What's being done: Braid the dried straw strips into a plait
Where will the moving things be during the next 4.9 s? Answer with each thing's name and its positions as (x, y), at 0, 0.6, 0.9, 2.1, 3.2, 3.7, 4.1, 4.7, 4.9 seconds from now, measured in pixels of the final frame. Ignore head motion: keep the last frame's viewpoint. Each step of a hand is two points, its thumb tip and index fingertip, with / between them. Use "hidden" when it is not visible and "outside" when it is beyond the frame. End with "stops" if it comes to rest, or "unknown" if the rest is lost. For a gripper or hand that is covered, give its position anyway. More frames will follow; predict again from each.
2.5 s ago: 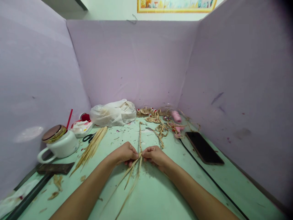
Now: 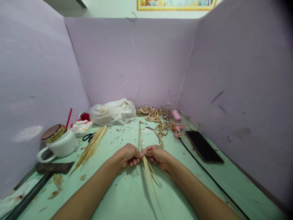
dried straw strip: (151, 182) (174, 180) (151, 185) hidden hidden hidden hidden hidden hidden
right hand: (143, 155)/(143, 156) (143, 154)/(145, 156) (145, 155)/(146, 157) (144, 155)/(144, 154) (143, 159)/(145, 156) (144, 160)/(144, 158) (146, 160)/(146, 163) (146, 151)/(147, 157) (144, 159)/(143, 161)

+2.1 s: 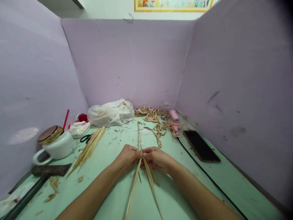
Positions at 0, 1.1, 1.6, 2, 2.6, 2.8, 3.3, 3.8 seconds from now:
right hand: (142, 156)/(142, 155) (141, 160)/(143, 157) (142, 160)/(142, 158) (144, 161)/(144, 163) (144, 152)/(145, 158) (141, 160)/(141, 161) (143, 162)/(143, 162) (142, 163)/(142, 160)

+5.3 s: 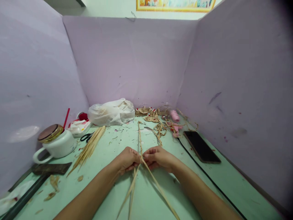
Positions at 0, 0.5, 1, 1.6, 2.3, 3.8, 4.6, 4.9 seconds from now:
dried straw strip: hidden hidden hidden hidden hidden hidden (100, 148) (112, 166)
left hand: (141, 161)/(139, 164) (137, 166)/(137, 170) (144, 174)/(143, 176) (140, 165)/(138, 165) (141, 164)/(138, 163) (105, 138)/(107, 138) (101, 147)/(101, 147) (117, 153)/(118, 154)
right hand: (144, 156)/(145, 159) (143, 162)/(143, 165) (143, 165)/(143, 165) (145, 165)/(144, 168) (146, 171)/(148, 175) (141, 164)/(144, 167) stops

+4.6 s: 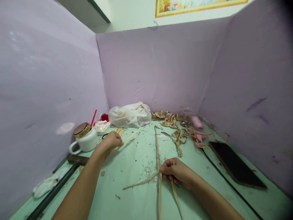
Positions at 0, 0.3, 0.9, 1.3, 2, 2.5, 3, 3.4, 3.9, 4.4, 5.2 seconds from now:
dried straw strip: (120, 147) (131, 166) (139, 174) (141, 180) (140, 181) (139, 192) (159, 202) (180, 204) (190, 207) (190, 208) (185, 207)
left hand: (120, 146)/(120, 147) (136, 155)/(136, 156) (148, 167)/(150, 169) (156, 171)/(152, 174) (154, 170)/(153, 173) (159, 173)/(157, 176) (162, 172)/(161, 177) (162, 173)/(159, 171) (165, 175)/(162, 174) (163, 173)/(163, 173) (163, 172)/(160, 173)
right hand: (160, 170)/(163, 174) (161, 170)/(163, 174) (162, 172)/(163, 173) (164, 172)/(163, 173) (163, 171)/(164, 173) (163, 171)/(164, 173) (163, 170)/(164, 171) (163, 170)/(163, 170) (163, 170)/(163, 170) (164, 170)/(164, 170) (166, 172)/(168, 173)

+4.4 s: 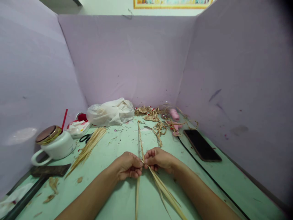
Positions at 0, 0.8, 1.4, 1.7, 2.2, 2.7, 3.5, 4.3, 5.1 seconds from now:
dried straw strip: (166, 193) (162, 193) (163, 196) (163, 189) (162, 191) (165, 194) (165, 194) (159, 196) (160, 200)
left hand: (143, 166)/(144, 166) (143, 165)/(140, 167) (142, 166)/(140, 168) (144, 166)/(142, 168) (143, 166)/(142, 168) (142, 167)/(141, 168) (143, 168)/(141, 169) (140, 168)/(138, 169) (144, 189)/(150, 186)
right hand: (144, 163)/(145, 163) (146, 165)/(148, 165) (148, 174)/(147, 180) (148, 157)/(148, 160) (152, 166)/(152, 168) (173, 209)/(181, 209) (184, 216)/(186, 213) (141, 165)/(145, 166) (141, 166)/(143, 167)

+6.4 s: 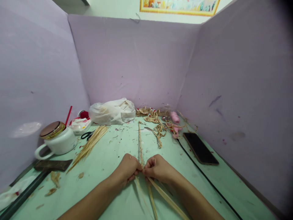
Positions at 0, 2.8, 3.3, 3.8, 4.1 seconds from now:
braided straw plait: (141, 158) (159, 139) (119, 131) (131, 124) (139, 128)
right hand: (146, 173)/(147, 178) (150, 108)/(150, 109) (134, 126)/(133, 131) (132, 122)/(133, 129) (140, 121)/(140, 122)

